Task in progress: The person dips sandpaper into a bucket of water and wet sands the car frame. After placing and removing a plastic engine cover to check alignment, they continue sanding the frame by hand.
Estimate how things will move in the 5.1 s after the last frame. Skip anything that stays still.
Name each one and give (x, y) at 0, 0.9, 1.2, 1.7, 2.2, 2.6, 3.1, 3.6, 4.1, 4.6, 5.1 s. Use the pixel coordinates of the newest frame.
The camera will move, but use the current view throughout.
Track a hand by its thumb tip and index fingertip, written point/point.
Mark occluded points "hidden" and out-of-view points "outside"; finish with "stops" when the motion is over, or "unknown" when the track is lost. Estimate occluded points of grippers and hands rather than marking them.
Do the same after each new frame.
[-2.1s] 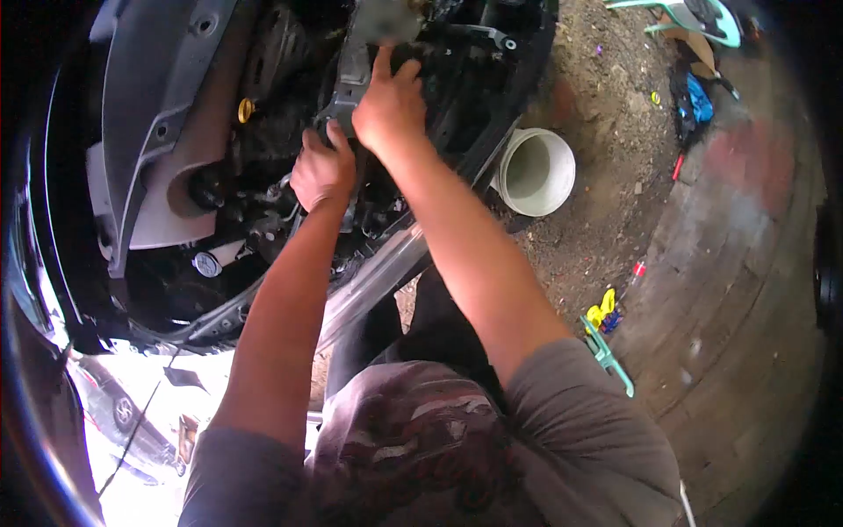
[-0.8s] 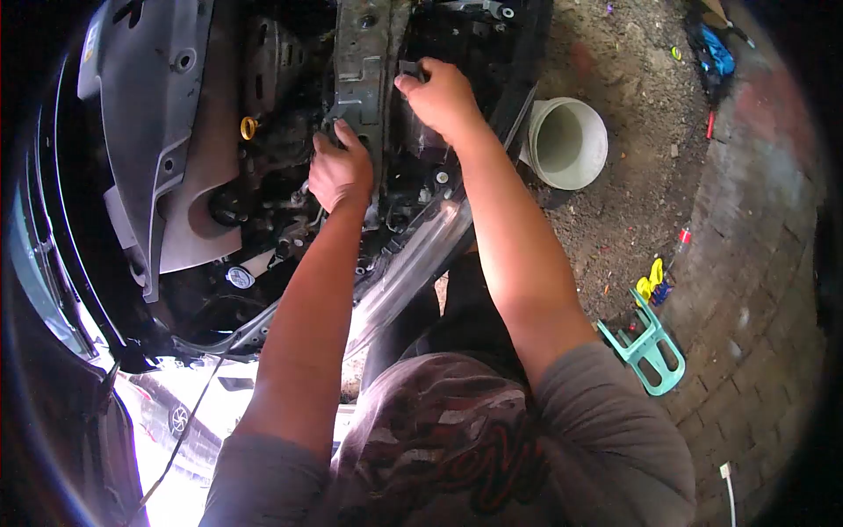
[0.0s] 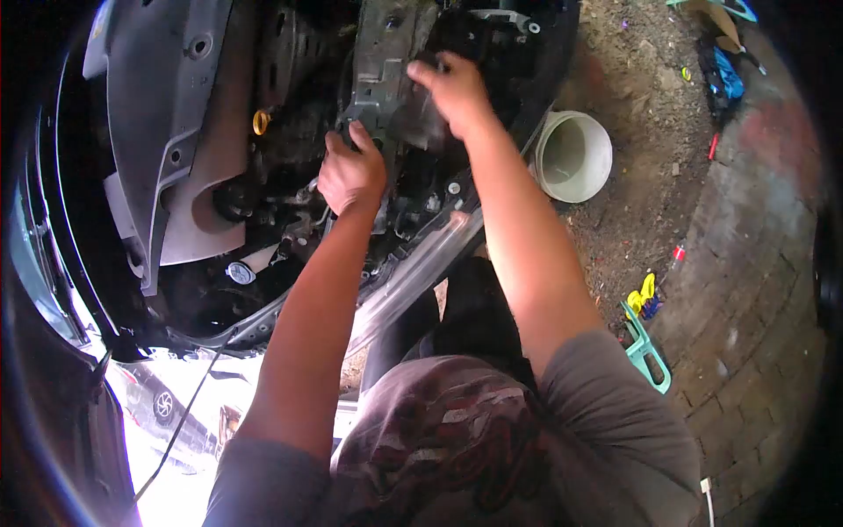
dark gray sandpaper sheet: (421, 109) (439, 113) (407, 153) (374, 157) (451, 58) (433, 22) (426, 76) (438, 8) (416, 60) (410, 86) (430, 38)
left hand: (357, 122)/(341, 145) (353, 122)/(324, 122) (394, 165)/(396, 147) (359, 173)/(357, 171) (375, 113)/(340, 97) (381, 105)/(342, 92) stops
right hand: (407, 65)/(420, 64) (442, 99)/(442, 69) (443, 158)/(421, 112) (425, 202)/(423, 149) (437, 66)/(453, 64) (417, 31)/(434, 31) (410, 61)/(433, 58) (423, 20)/(441, 22) (416, 77)/(435, 62) (402, 88)/(416, 68) (401, 66)/(412, 56)

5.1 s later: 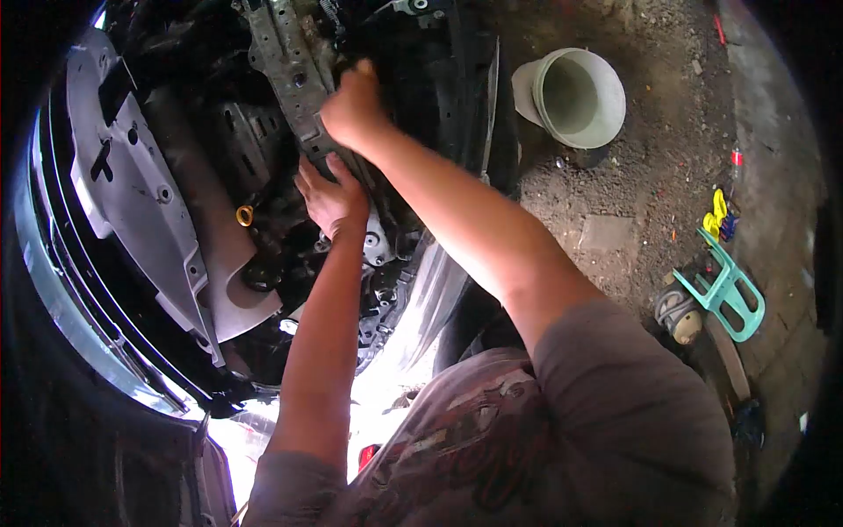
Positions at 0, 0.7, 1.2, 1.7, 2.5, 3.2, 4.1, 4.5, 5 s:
dark gray sandpaper sheet: (342, 70) (343, 84) (344, 95) (299, 73) (280, 38) (277, 27) (287, 26) (252, 21) (309, 11)
right hand: (331, 110)/(338, 94) (337, 125)/(344, 114) (336, 128)/(346, 101) (315, 95)/(317, 48) (273, 60)/(298, 21) (275, 57)/(297, 26) (288, 54)/(307, 32) (265, 35)/(277, 23) (264, 60)/(273, 13)

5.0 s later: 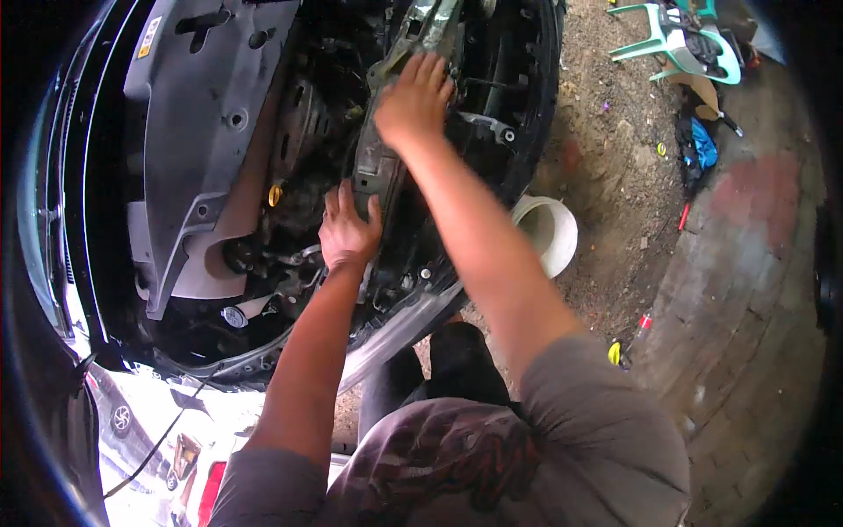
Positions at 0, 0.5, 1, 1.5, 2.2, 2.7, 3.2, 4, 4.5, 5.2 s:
dark gray sandpaper sheet: (445, 82) (444, 81) (465, 40) outside hidden hidden (430, 71) (462, 48) (482, 36) (480, 13)
left hand: (372, 199)/(344, 181) (373, 200)/(344, 181) (372, 200)/(345, 180) (371, 202)/(343, 180) (377, 125)/(350, 129) (375, 125)/(349, 133) (376, 127)/(350, 135) (379, 127)/(358, 138) (379, 126)/(358, 139) (376, 130)/(355, 145)
right hand: (387, 86)/(421, 57) (361, 72)/(424, 46) (383, 38)/(444, 14) outside (451, 72)/(440, 74) (431, 96)/(421, 99) (441, 76)/(427, 81) (475, 0)/outside (462, 50)/(458, 48) (433, 32)/(448, 3)

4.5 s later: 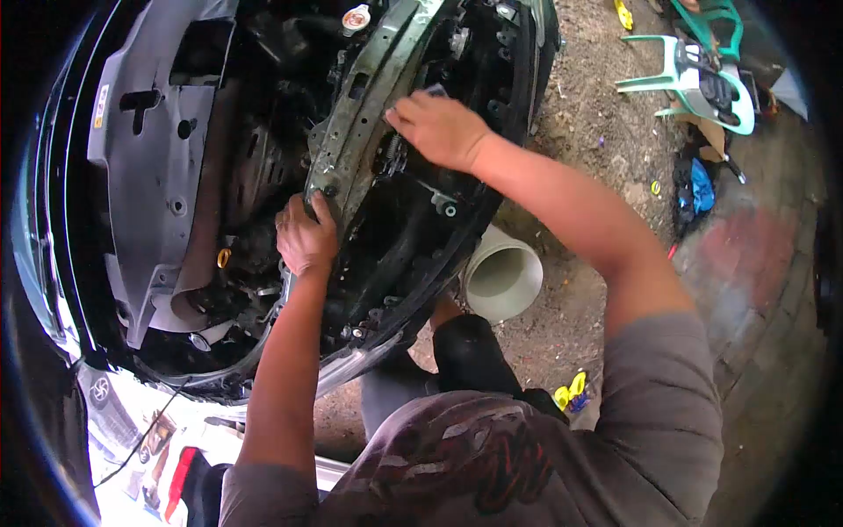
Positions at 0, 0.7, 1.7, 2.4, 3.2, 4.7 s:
dark gray sandpaper sheet: (433, 94) (436, 63) (424, 82) (454, 42) (400, 101) (428, 74)
right hand: (407, 113)/(406, 107) (379, 90)/(401, 51) (385, 123)/(386, 75) (400, 69)/(413, 27) (375, 158)/(362, 121) (384, 93)/(399, 48)

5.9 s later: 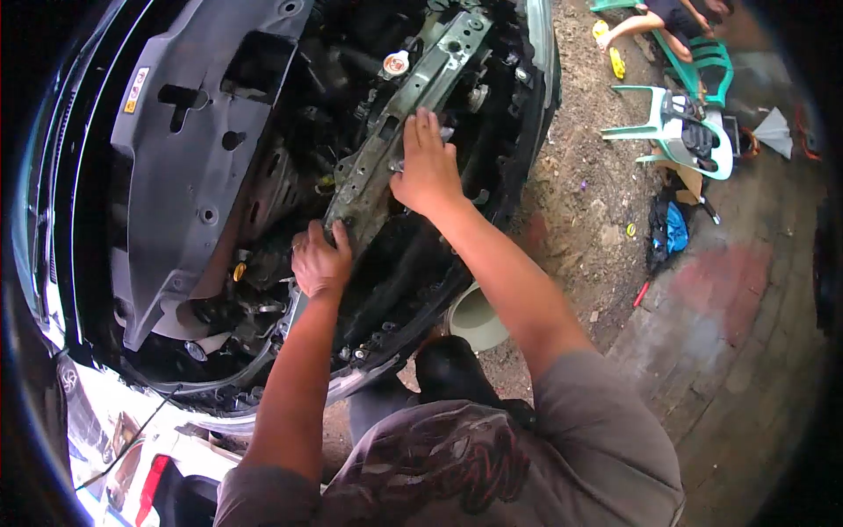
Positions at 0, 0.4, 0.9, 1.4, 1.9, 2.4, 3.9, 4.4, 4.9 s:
dark gray sandpaper sheet: (441, 133) (417, 112) (420, 83) (419, 85) (419, 86) (450, 72) (413, 102) (396, 115) (400, 110)
right hand: (405, 164)/(419, 113) (409, 131)/(397, 99) (403, 144)/(390, 97) (423, 142)/(411, 104) (415, 126)/(402, 93) (426, 112)/(423, 72) (416, 122)/(409, 88) (405, 138)/(384, 102) (406, 114)/(380, 103)

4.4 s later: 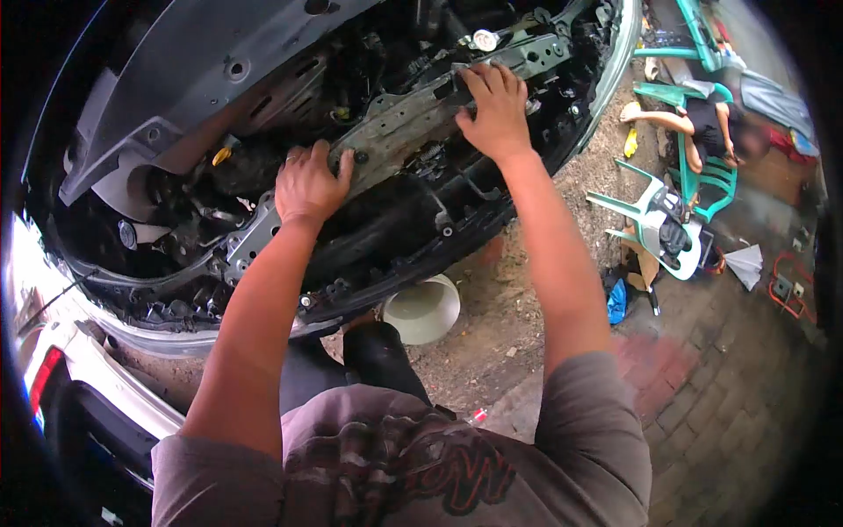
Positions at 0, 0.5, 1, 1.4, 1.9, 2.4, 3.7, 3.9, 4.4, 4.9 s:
dark gray sandpaper sheet: (466, 82) (470, 80) (460, 81) (439, 93) (440, 86) (430, 80) (397, 99) (430, 91) (488, 72) (508, 59)
right hand: (459, 107)/(464, 64) (471, 87)/(456, 64) (456, 93)/(443, 70) (447, 98)/(436, 78) (446, 98)/(434, 78) (432, 97)/(418, 81) (391, 134)/(377, 112) (394, 129)/(384, 102) (452, 100)/(442, 73) (480, 85)/(471, 60)

